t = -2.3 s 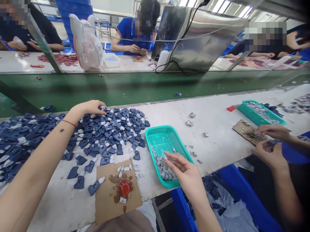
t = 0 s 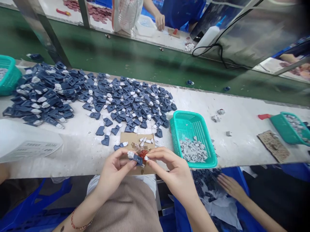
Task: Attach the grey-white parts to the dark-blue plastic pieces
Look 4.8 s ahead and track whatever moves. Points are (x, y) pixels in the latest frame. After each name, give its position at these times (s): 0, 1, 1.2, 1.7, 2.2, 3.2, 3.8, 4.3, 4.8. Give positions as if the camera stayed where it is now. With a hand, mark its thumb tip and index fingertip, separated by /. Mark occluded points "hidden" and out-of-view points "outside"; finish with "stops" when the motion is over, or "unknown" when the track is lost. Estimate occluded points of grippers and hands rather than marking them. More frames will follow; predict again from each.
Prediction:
dark-blue plastic piece with white tip: (136, 158) (140, 159) (139, 156) (138, 141) (119, 111) (93, 68) stops
dark-blue plastic piece with white tip: (190, 82) (190, 82) (190, 82) (190, 82) (190, 82) (183, 67) (163, 104) (132, 150) (137, 156)
small grey-white part: hidden hidden hidden hidden hidden hidden (173, 142) (148, 157) (149, 156)
left hand: (137, 159)/(134, 156) (145, 160)/(143, 156) (146, 159)/(144, 155) (150, 135)/(156, 133) unknown
right hand: (148, 159)/(146, 159) (149, 150)/(137, 149) (146, 149)/(135, 147) (177, 146)/(163, 140) (195, 139)/(189, 137) (191, 134)/(187, 132) (178, 143)/(173, 142) (152, 157)/(147, 159) (153, 157)/(147, 159)

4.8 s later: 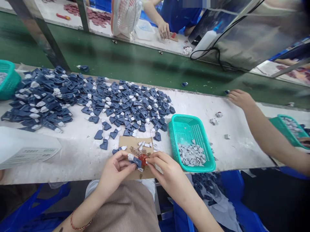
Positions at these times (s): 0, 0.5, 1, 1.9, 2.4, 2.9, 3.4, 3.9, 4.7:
dark-blue plastic piece with white tip: (135, 160) (140, 162) (138, 162) (145, 164) (122, 104) (117, 86) (113, 73) stops
dark-blue plastic piece with white tip: (185, 84) (185, 84) (185, 84) (185, 84) (185, 84) (185, 84) (163, 71) (182, 72) (130, 164)
small grey-white part: (146, 160) (147, 162) (143, 165) (156, 165) hidden hidden hidden hidden hidden
small grey-white part: hidden hidden hidden hidden hidden hidden hidden (187, 140) (146, 161)
left hand: (137, 163)/(134, 160) (143, 166)/(138, 162) (141, 167)/(137, 163) (150, 167)/(158, 163) (137, 101)/(135, 99) (139, 70)/(137, 68) (158, 77)/(156, 74) (163, 85)/(159, 79) (129, 166)/(129, 163)
right hand: (151, 162)/(145, 163) (148, 165)/(145, 161) (144, 168)/(141, 164) (165, 152)/(151, 149) (204, 144)/(195, 144) (200, 141)/(194, 143) (195, 138)/(190, 137) (190, 142)/(185, 141) (148, 161)/(143, 164)

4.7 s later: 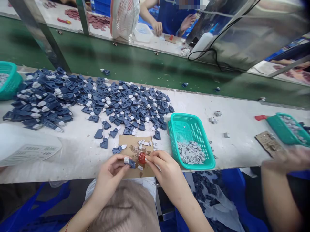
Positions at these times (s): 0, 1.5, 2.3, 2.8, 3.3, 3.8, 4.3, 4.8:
dark-blue plastic piece with white tip: (130, 162) (139, 161) (144, 168) (138, 113) (135, 87) (133, 70) (108, 73) (108, 73)
dark-blue plastic piece with white tip: (185, 84) (185, 84) (185, 84) (185, 84) (185, 84) (185, 84) (169, 58) (201, 52)
small grey-white part: (146, 159) (144, 163) (148, 168) hidden hidden hidden hidden hidden
left hand: (129, 163)/(129, 160) (141, 165)/(138, 159) (146, 170)/(152, 166) (150, 168)/(161, 168) unknown
right hand: (148, 158)/(143, 162) (144, 166)/(142, 162) (151, 151)/(139, 153) (157, 152)/(146, 149) (184, 140)/(179, 140) (187, 136)/(182, 138) (187, 133)/(183, 135) (183, 137)/(182, 138)

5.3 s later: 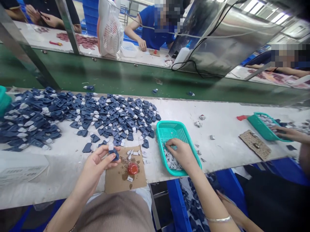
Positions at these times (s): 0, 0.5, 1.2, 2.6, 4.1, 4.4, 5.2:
dark-blue plastic piece with white tip: (113, 152) (112, 168) (111, 170) (114, 173) (96, 81) (94, 80) (85, 74)
dark-blue plastic piece with white tip: (155, 90) (155, 90) (155, 90) (155, 90) (155, 90) (155, 90) (145, 83)
small grey-white part: hidden (163, 145) (131, 167) (126, 172) hidden hidden hidden
left hand: (117, 152)/(113, 150) (117, 166)/(118, 162) (118, 170)/(118, 166) (125, 174)/(124, 168) (96, 82)/(93, 82) (105, 82)/(101, 79) (143, 97)/(139, 100)
right hand: (168, 145)/(166, 147) (163, 146)/(162, 146) (133, 168)/(130, 171) (127, 173)/(125, 170) (178, 148)/(172, 149) (175, 147)/(171, 150) (172, 145)/(169, 147)

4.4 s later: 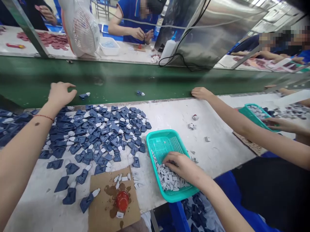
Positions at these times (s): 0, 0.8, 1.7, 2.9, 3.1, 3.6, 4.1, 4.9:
dark-blue plastic piece with white tip: (58, 95) (27, 98) stops
dark-blue plastic piece with white tip: (84, 96) (117, 101) hidden hidden hidden hidden hidden hidden
dark-blue plastic piece with white tip: (140, 93) (140, 93) (111, 85) (106, 205) (112, 207) (113, 207) (116, 209) (127, 196)
small grey-white part: hidden hidden (155, 166) (119, 205) (118, 212) (106, 227) outside hidden
left hand: (78, 92)/(74, 88) (125, 107)/(122, 110) (114, 95)/(110, 83) (101, 217)/(102, 208) (105, 223)/(105, 208) (105, 228)/(104, 214) (106, 231)/(104, 221) outside
right hand: (167, 162)/(163, 166) (164, 160)/(161, 163) (157, 168)/(156, 168) (121, 206)/(120, 210) (117, 215)/(121, 213) (106, 231)/(107, 228) (111, 225)/(111, 223) (119, 206)/(109, 198)

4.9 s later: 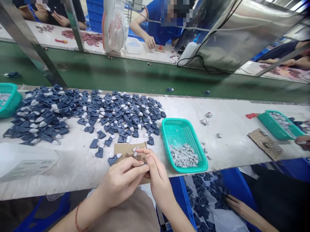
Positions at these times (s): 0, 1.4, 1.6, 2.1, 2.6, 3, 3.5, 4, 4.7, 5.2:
dark-blue plastic piece with white tip: (144, 164) hidden (94, 87) (94, 87) (94, 87) (94, 87) (94, 87) (94, 87) hidden hidden
dark-blue plastic piece with white tip: (170, 90) (170, 90) (170, 90) (185, 71) (168, 92) (128, 149) (123, 166) (124, 168) (131, 167) (133, 167)
small grey-white part: hidden hidden hidden hidden hidden (175, 140) (139, 165) (139, 163) (142, 164) (136, 169)
left hand: (139, 171)/(151, 168) (136, 79)/(134, 77) (155, 86)/(155, 83) (157, 87)/(156, 83) (151, 104)/(147, 98) (130, 150)/(127, 147) (123, 167)/(123, 165) (125, 169)/(124, 166) (132, 169)/(130, 162) (134, 170)/(132, 164)
right hand: (148, 153)/(137, 152) (180, 145)/(175, 144) (181, 137)/(179, 141) (182, 141)/(181, 143) (178, 140)/(177, 144) (177, 140)/(176, 141) (141, 166)/(139, 169) (141, 164)/(140, 169) (142, 165)/(142, 164) (136, 171)/(137, 168)

